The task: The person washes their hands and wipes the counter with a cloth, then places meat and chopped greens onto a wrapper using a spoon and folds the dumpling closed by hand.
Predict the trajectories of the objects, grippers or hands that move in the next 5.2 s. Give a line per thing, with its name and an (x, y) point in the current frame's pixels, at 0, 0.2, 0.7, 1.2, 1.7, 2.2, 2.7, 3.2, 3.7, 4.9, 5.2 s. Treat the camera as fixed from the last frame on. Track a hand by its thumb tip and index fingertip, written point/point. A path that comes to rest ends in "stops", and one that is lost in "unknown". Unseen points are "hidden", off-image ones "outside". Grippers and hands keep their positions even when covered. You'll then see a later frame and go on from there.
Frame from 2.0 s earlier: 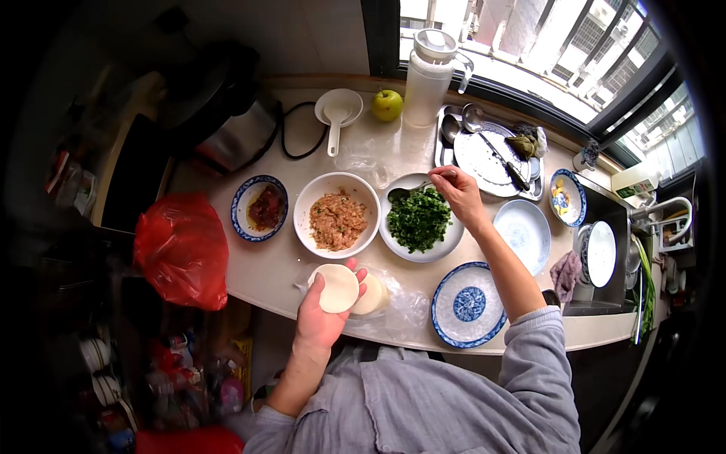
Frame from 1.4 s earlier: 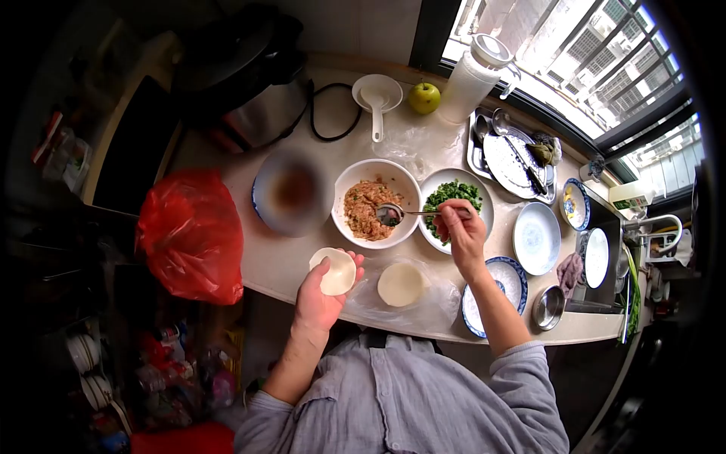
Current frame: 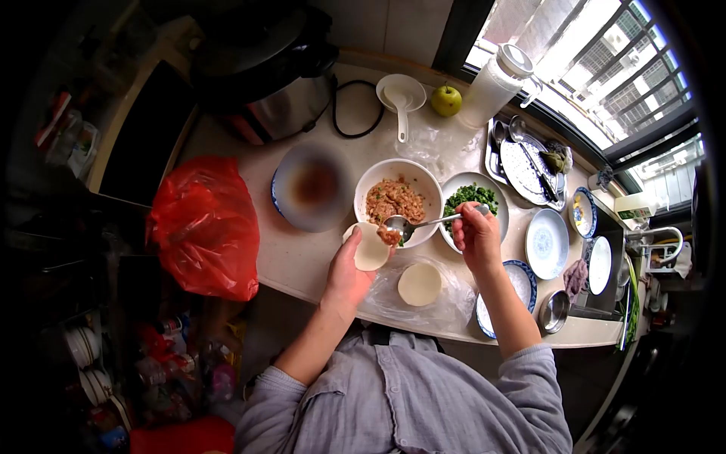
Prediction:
small metal spoon: (432, 221) (441, 231) (494, 236) (515, 223) (518, 225) (527, 245) (506, 272) (509, 276) (505, 223) (498, 232) (498, 232)
round dumpling wrapper: (368, 246) (392, 247) (424, 249) (440, 253) (462, 252) (478, 251) (482, 254) (479, 263) (465, 267) (514, 304) (517, 323)
left hand: (356, 228)/(373, 224) (391, 234)/(405, 227) (426, 247)/(438, 233) (452, 250)/(450, 238) (468, 245)/(467, 237) (475, 234)/(485, 233) (472, 236)/(488, 231) (472, 245)/(487, 241) (464, 255)/(473, 247) (519, 290)/(524, 291) (524, 311)/(527, 310)
right hand: (468, 204)/(460, 210) (473, 220)/(464, 221) (519, 252)/(522, 247) (533, 229)/(532, 229) (549, 228)/(543, 228) (562, 248)/(555, 247) (521, 299)/(530, 295) (528, 306)/(538, 303) (516, 249)/(521, 240) (552, 313)/(556, 307) (559, 326)/(558, 318)

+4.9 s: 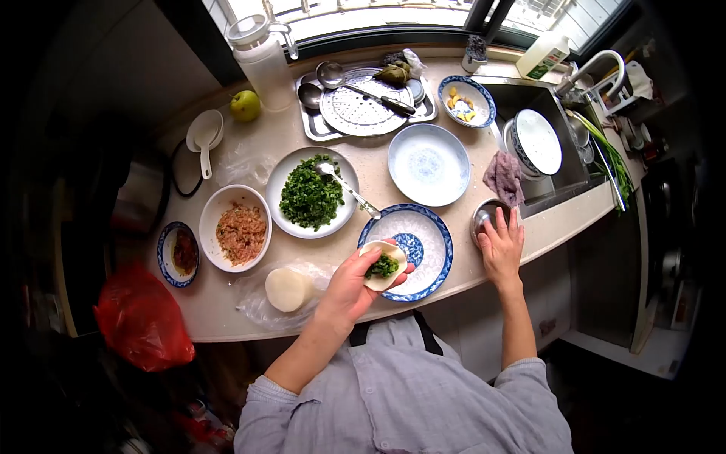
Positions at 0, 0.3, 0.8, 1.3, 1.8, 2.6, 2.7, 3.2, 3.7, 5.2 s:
round dumpling wrapper: (382, 266) (405, 282) (439, 289) (482, 270) (492, 264) (494, 275) stops
left hand: (376, 248)/(393, 242) (403, 266)/(415, 260) (439, 275)/(449, 266) (477, 256)/(488, 245) (482, 253)/(497, 243) (487, 260)/(496, 250) (491, 262)/(495, 252) (497, 261)/(496, 256) (488, 262)/(484, 253) (494, 262)/(489, 256)
right hand: (482, 235)/(488, 223) (480, 255)/(478, 243) (477, 288)/(465, 269) (513, 301)/(509, 284) (496, 305)/(495, 291) (512, 286)/(516, 280) (512, 286)/(515, 280) (510, 285)/(517, 279) (503, 276)/(513, 268) (508, 267)/(517, 256)

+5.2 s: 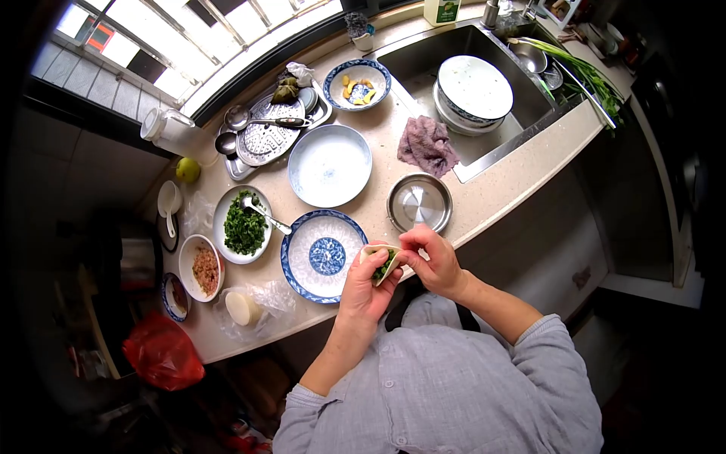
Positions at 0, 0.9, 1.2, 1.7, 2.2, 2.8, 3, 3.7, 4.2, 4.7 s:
round dumpling wrapper: (381, 263) (384, 254) (385, 252) (381, 247) (384, 247) (391, 249) (394, 248) (398, 253) (404, 250) (409, 251)
left hand: (382, 253)/(379, 246) (387, 242)/(384, 232) (387, 240)/(385, 235) (385, 233)/(387, 230) (386, 236)/(387, 234) (395, 239)/(397, 236) (393, 236)/(399, 234) (401, 244)/(404, 243) (405, 239)/(406, 234) (409, 240)/(414, 237)
right hand: (399, 255)/(405, 240) (404, 248)/(402, 238) (406, 237)/(407, 234) (404, 244)/(400, 231) (403, 242)/(406, 236) (413, 240)/(410, 233) (413, 241)/(410, 229) (412, 250)/(413, 246) (417, 245)/(419, 237) (422, 250)/(422, 239)

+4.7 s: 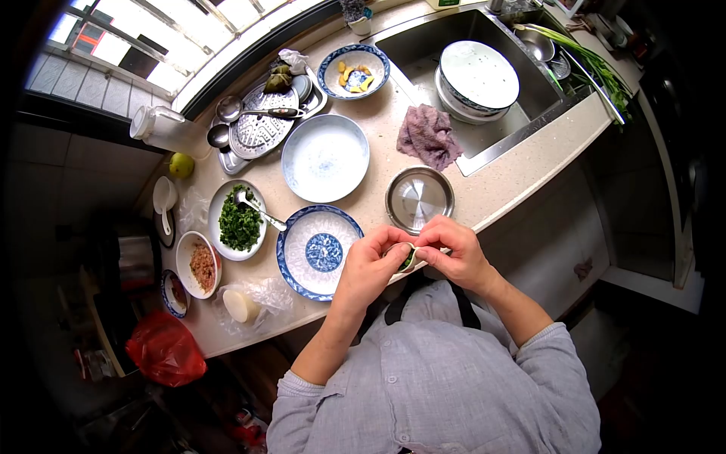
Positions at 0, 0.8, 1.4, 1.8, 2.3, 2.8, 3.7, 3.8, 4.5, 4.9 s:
left hand: (408, 244)/(412, 240) (397, 236)/(399, 227) (398, 237)/(401, 229) (409, 247)/(410, 238) (405, 238)/(412, 228) (410, 239)/(412, 229) (408, 244)/(413, 234) (401, 241)/(407, 232) (404, 249)/(407, 240) (403, 269)/(402, 252)

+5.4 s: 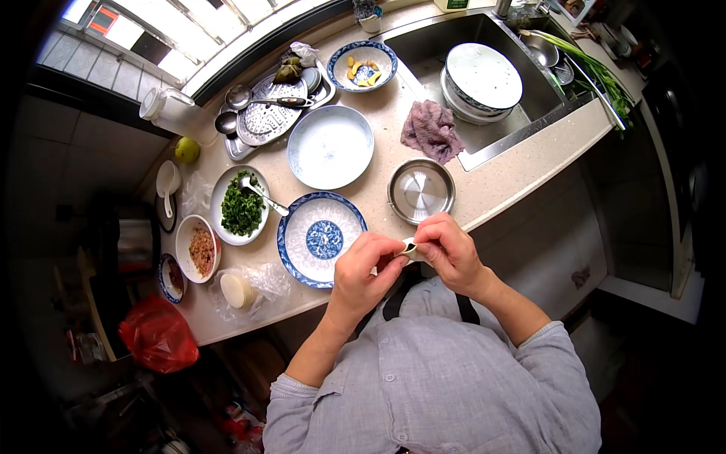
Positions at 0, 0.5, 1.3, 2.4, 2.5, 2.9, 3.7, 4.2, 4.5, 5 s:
round dumpling wrapper: (410, 250) (411, 249) (411, 247) (372, 249) (359, 251) (308, 258) (286, 246) (277, 258) (266, 269) (274, 283)
left hand: (402, 258)/(398, 248) (410, 258)/(402, 248) (406, 251)/(402, 242) (349, 258)/(352, 248) (334, 258)/(336, 249) (275, 267)/(277, 254) (237, 231)/(233, 222) (271, 264)/(262, 250) (271, 274)/(262, 251) (282, 290)/(274, 271)
right hand: (421, 244)/(422, 240) (421, 246)/(423, 239) (414, 252)/(416, 239) (387, 246)/(387, 238) (376, 247)/(375, 239) (320, 253)/(318, 247) (296, 243)/(297, 235) (287, 258)/(285, 251) (274, 284)/(268, 244) (289, 286)/(276, 283)

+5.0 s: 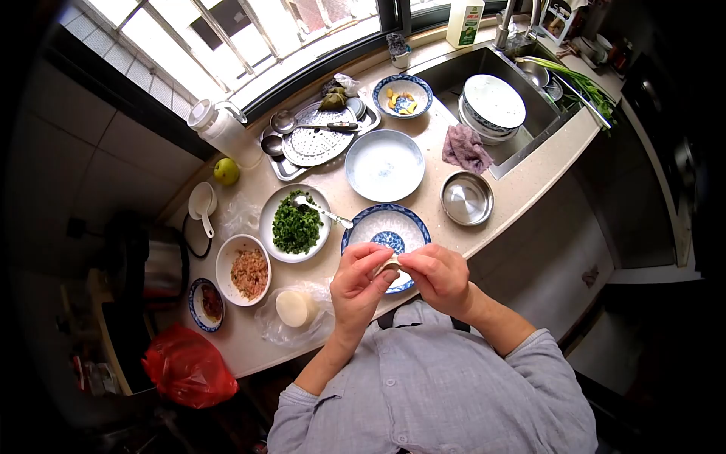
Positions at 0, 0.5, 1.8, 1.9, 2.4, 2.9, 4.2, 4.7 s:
round dumpling wrapper: (391, 264) (397, 276) (466, 245) (465, 239) (419, 183) (369, 143) (322, 181) (322, 181)
left hand: (393, 274)/(389, 254) (392, 281)/(391, 265) (454, 257)/(457, 244) (454, 251)/(455, 239) (412, 197)/(406, 188) (363, 150)/(362, 147) (292, 330)/(275, 316) (288, 328)/(279, 320)
right hand: (406, 265)/(406, 257) (400, 284)/(401, 248) (466, 255)/(462, 237) (466, 249)/(460, 232) (426, 189)/(418, 178) (379, 144)/(371, 139) (304, 305)/(295, 299) (302, 307)/(292, 301)

